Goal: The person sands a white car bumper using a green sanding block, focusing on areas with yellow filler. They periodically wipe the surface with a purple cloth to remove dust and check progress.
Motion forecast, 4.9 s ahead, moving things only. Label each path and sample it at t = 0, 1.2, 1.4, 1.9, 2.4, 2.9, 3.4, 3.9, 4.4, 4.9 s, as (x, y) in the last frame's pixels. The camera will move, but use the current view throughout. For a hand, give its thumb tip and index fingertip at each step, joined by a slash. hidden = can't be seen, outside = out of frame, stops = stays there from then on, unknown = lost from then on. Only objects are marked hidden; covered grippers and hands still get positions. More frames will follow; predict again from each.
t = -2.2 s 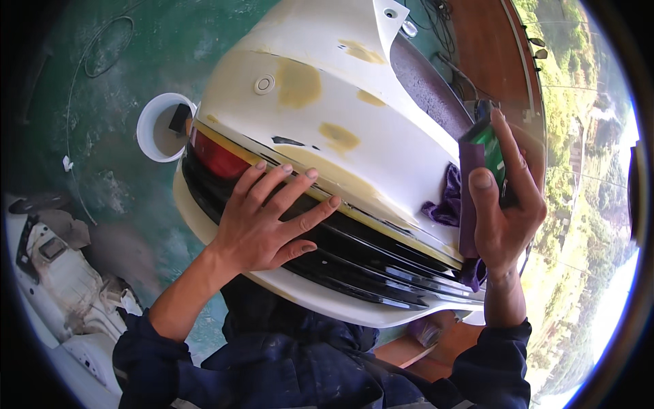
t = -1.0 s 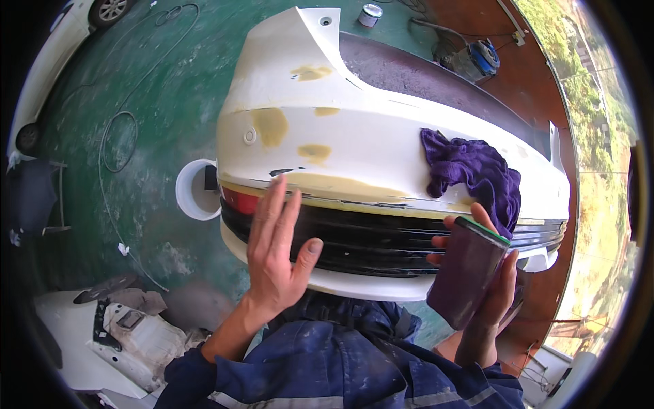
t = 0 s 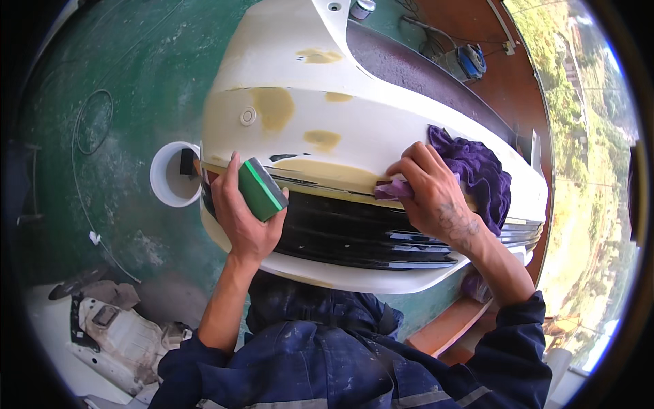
green sanding block: (262, 189) (253, 186) (253, 185) (256, 183) (249, 183) (249, 182) (249, 183) (252, 191) (257, 198) (259, 198)
purple sandpaper sheet: (395, 188) (386, 178) (360, 173) (377, 170) (334, 156) (398, 184) (363, 179) (394, 214) (389, 215) (373, 201)
left hand: (280, 193)/(236, 155) (275, 186)/(223, 158) (267, 188)/(223, 161) (267, 184)/(225, 158) (262, 183)/(219, 161) (263, 184)/(220, 159) (264, 185)/(220, 161) (266, 192)/(219, 166) (273, 195)/(217, 167) (275, 196)/(215, 168)
right hand: (395, 192)/(391, 175) (374, 186)/(383, 170) (356, 182)/(365, 168) (369, 184)/(378, 170) (330, 172)/(341, 156) (396, 187)/(391, 178) (358, 185)/(359, 174) (397, 220)/(378, 191) (389, 212)/(376, 190) (376, 203)/(355, 183)

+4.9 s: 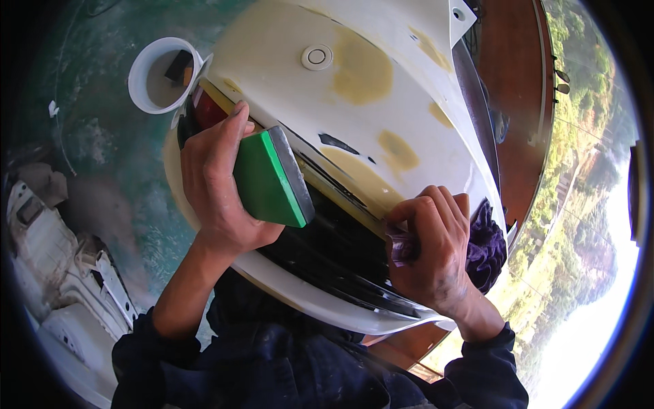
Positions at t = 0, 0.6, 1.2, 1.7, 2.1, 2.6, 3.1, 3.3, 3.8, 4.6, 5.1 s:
green sanding block: (274, 178) (239, 153) (256, 154) (247, 149) (248, 147) (243, 147) (242, 148) (249, 147) (252, 147) (243, 149) (233, 153)
purple sandpaper sheet: (403, 244) (358, 199) (451, 208) (411, 202) (407, 199) (403, 198) (393, 188) (397, 187) (446, 156) (412, 202) (416, 203)
left hand: (289, 179)/(235, 102) (271, 164)/(185, 99) (297, 190)/(202, 98) (302, 204)/(195, 92) (296, 204)/(190, 95) (292, 204)/(188, 98) (294, 199)/(191, 95) (300, 199)/(196, 91) (290, 186)/(194, 95) (294, 207)/(188, 96) (294, 216)/(182, 98)
right hand: (399, 244)/(399, 219) (363, 197)/(363, 183) (430, 192)/(432, 188) (394, 197)/(398, 188) (387, 203)/(391, 187) (385, 204)/(387, 185) (380, 183)/(379, 175) (379, 194)/(382, 176) (411, 146)/(415, 136) (410, 194)/(401, 176) (396, 199)/(395, 190)

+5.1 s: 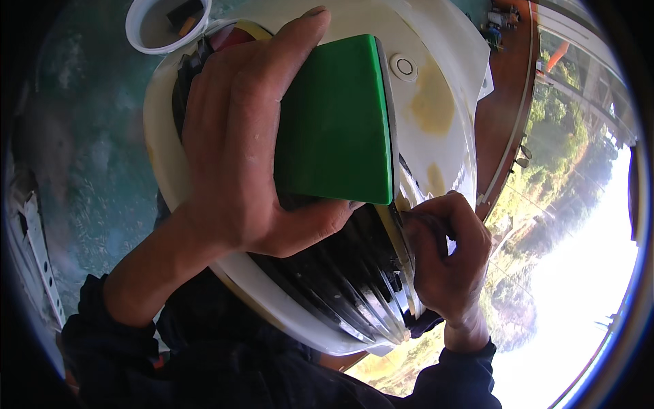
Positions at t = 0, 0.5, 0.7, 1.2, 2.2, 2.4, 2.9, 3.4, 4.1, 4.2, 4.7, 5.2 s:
green sanding block: (335, 121) (342, 126) (329, 124) (346, 134) (343, 134) (343, 138) (338, 138) (270, 65) (264, 72) (258, 73) (281, 73) (427, 329)
purple sandpaper sheet: (433, 231) (432, 233) (419, 215) (426, 239) (423, 218) (426, 233) (422, 229) (412, 195) (397, 177) (366, 136) (482, 303) (414, 361)
left hand: (352, 220)/(317, 15) (335, 209)/(293, 16) (343, 221)/(308, 19) (356, 222)/(315, 21) (349, 216)/(313, 30) (350, 219)/(315, 34) (347, 214)/(310, 36) (323, 140)/(235, 5) (312, 129)/(230, 4) (311, 130)/(222, 5) (308, 110)/(264, 13) (445, 345)/(442, 279)
right hand: (412, 224)/(417, 215) (412, 215)/(415, 210) (402, 200)/(403, 195) (404, 229)/(411, 216) (396, 211)/(407, 205) (401, 221)/(411, 218) (397, 213)/(405, 209) (388, 193)/(397, 183) (376, 173)/(386, 166) (352, 137)/(363, 129) (514, 267)/(506, 261) (437, 370)/(429, 328)

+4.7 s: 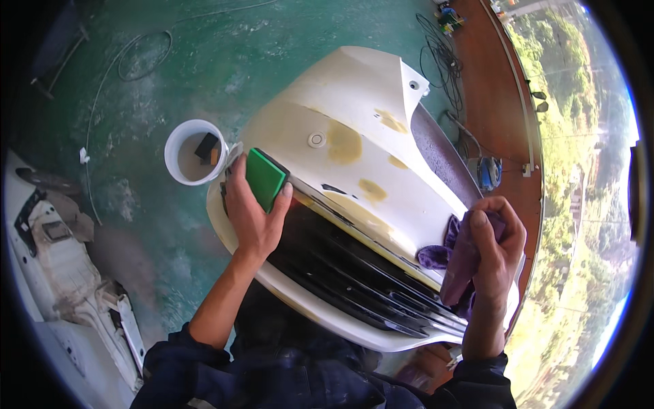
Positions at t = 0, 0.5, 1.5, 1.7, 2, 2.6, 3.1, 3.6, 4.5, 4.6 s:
green sanding block: (266, 178) (432, 300) (380, 381) (383, 390) (365, 408) (406, 367) (416, 373) (399, 373) (369, 336) (374, 336)
purple sandpaper sheet: (466, 258) (459, 343) (398, 366) (395, 350) (388, 353) (373, 375) (416, 363) (387, 378) (377, 329) (382, 329)
purple cloth: (445, 254) (445, 254) (445, 254) (445, 254) (445, 254) (445, 254) (445, 254) (445, 254) (423, 284) (423, 285)
left hand: (287, 189)/(244, 154) (449, 307)/(437, 255) (407, 364)/(410, 316) (386, 331)/(395, 320) (377, 350)/(393, 309) (406, 322)/(416, 351) (409, 370)/(413, 349) (434, 319)/(472, 298) (393, 333)/(401, 341) (394, 332)/(401, 341)
right hand: (476, 212)/(472, 212) (493, 347)/(473, 310) (381, 373)/(418, 355) (359, 386)/(423, 361) (345, 407)/outside (387, 366)/(435, 351) (409, 375)/(435, 362) (400, 372)/(411, 360) (372, 333)/(377, 332) (378, 334)/(382, 332)

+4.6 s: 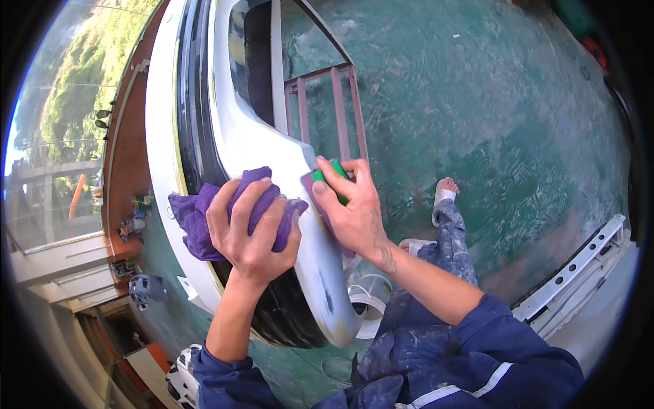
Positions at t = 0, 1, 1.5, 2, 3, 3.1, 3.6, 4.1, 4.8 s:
green sanding block: (331, 182) (337, 194) (330, 192) (341, 223) (337, 223) (319, 189) (341, 225) (335, 201) (344, 253)
purple sandpaper sheet: (312, 189) (314, 193) (306, 191) (319, 225) (313, 225) (293, 185) (320, 227) (313, 199) (326, 254)
purple cloth: (233, 213) (240, 217) (233, 221) (234, 224) (235, 231) (235, 228) (234, 239) (229, 242) (227, 254)
left hand: (283, 218)/(281, 200) (277, 218)/(265, 190) (279, 232)/(288, 218) (273, 231)/(275, 213) (273, 251)/(281, 236) (272, 248)/(279, 232) (277, 256)/(278, 249) (285, 273)/(255, 220) (278, 274)/(246, 234)
right hand: (318, 195)/(323, 167) (317, 210)/(322, 177) (314, 207)/(316, 174) (319, 225)/(325, 196) (312, 234)/(318, 197) (305, 218)/(311, 179) (317, 233)/(326, 198) (316, 221)/(326, 187) (319, 265)/(329, 229)

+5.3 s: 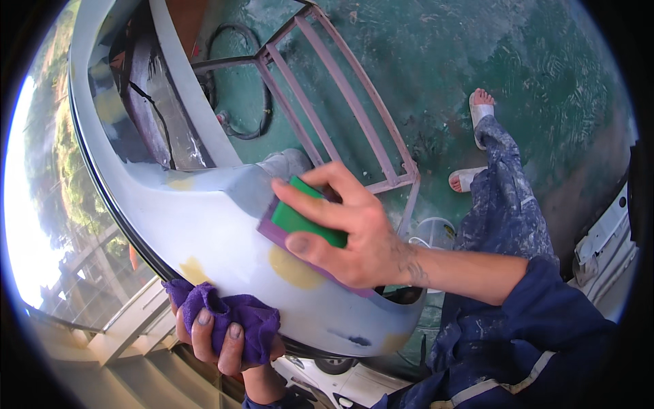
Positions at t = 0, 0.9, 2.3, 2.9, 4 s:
green sanding block: (309, 216) (301, 207) (296, 201) (297, 207) (329, 239)
purple sandpaper sheet: (281, 236) (297, 242) (264, 221) (265, 220) (302, 241)
purple cloth: (227, 317) (228, 324) (222, 325) (224, 331) (224, 312)
left hand: (259, 338)/(231, 336) (277, 358)/(229, 342) (263, 360)/(214, 331) (269, 372)/(218, 338) (258, 314)/(246, 316)
right hand: (302, 264)/(290, 205) (278, 217)/(283, 180) (276, 234)/(256, 187) (273, 226)/(259, 180) (280, 173)/(307, 188)

